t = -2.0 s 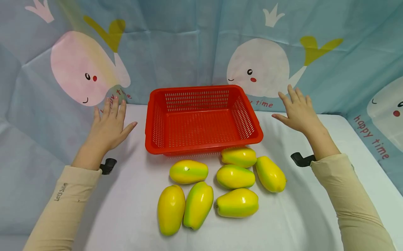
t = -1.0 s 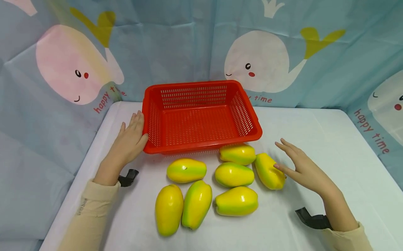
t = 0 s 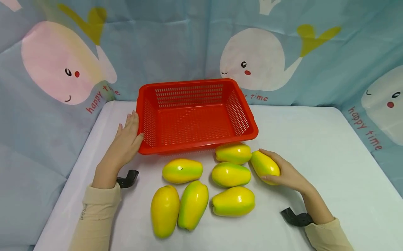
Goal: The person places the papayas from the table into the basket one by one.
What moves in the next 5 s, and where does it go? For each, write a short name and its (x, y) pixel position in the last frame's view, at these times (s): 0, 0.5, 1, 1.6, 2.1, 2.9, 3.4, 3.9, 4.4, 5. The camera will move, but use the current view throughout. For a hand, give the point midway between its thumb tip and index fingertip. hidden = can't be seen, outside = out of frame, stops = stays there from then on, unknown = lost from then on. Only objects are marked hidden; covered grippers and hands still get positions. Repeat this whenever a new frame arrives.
yellow-green papaya: (265, 167) (270, 163) (273, 158) (262, 121) (229, 114) (218, 120) (214, 126) stops
right hand: (259, 163) (265, 156) (269, 152) (262, 116) (227, 109) (213, 118) (213, 124) (214, 124) (216, 121) (227, 129)

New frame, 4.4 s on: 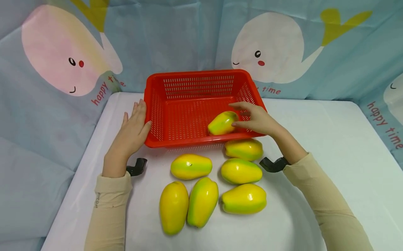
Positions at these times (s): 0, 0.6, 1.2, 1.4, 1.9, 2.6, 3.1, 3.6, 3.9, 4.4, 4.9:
right hand: (228, 116) (239, 124) (257, 160) (258, 172) (252, 191) (245, 199) (242, 201) (242, 200) (243, 200) (244, 198) (246, 194)

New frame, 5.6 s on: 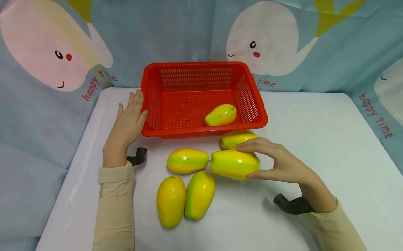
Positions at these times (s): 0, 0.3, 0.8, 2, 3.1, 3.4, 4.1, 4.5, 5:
yellow-green papaya: (235, 165) (227, 154) (219, 140) (196, 112) (189, 115) (188, 118) stops
right hand: (241, 166) (232, 154) (224, 140) (198, 110) (187, 112) (185, 115) (184, 116) (186, 113) (193, 117)

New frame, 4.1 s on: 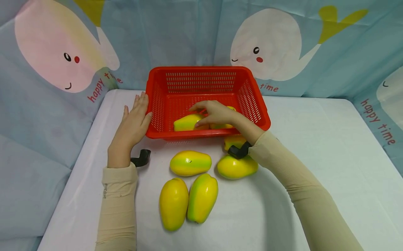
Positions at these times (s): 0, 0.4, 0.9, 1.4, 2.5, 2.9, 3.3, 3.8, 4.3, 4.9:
right hand: (188, 119) (190, 116) (197, 120) (214, 143) (212, 197) (210, 198) (205, 196) (201, 197) (200, 191) (198, 192)

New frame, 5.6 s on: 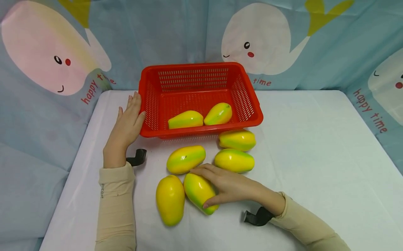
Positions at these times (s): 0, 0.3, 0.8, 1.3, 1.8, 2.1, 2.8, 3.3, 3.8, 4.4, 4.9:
yellow-green papaya: (201, 193) (202, 194) (205, 190) (207, 186) (208, 183) (210, 178) (215, 168) (221, 163) (226, 157) (227, 152) (234, 126)
right hand: (192, 191) (193, 192) (197, 189) (200, 184) (202, 180) (204, 176) (212, 166) (217, 159) (222, 153) (225, 146) (236, 121)

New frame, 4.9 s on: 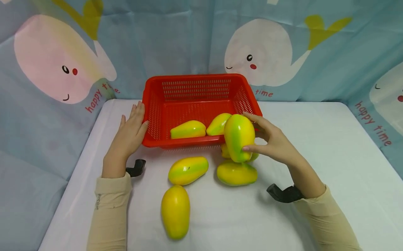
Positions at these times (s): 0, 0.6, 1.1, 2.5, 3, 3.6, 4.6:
yellow-green papaya: (239, 138) (239, 113) (234, 112) (232, 119) (227, 118) stops
right hand: (239, 131) (240, 105) (236, 105) (238, 107) (241, 108) (248, 116) (237, 148)

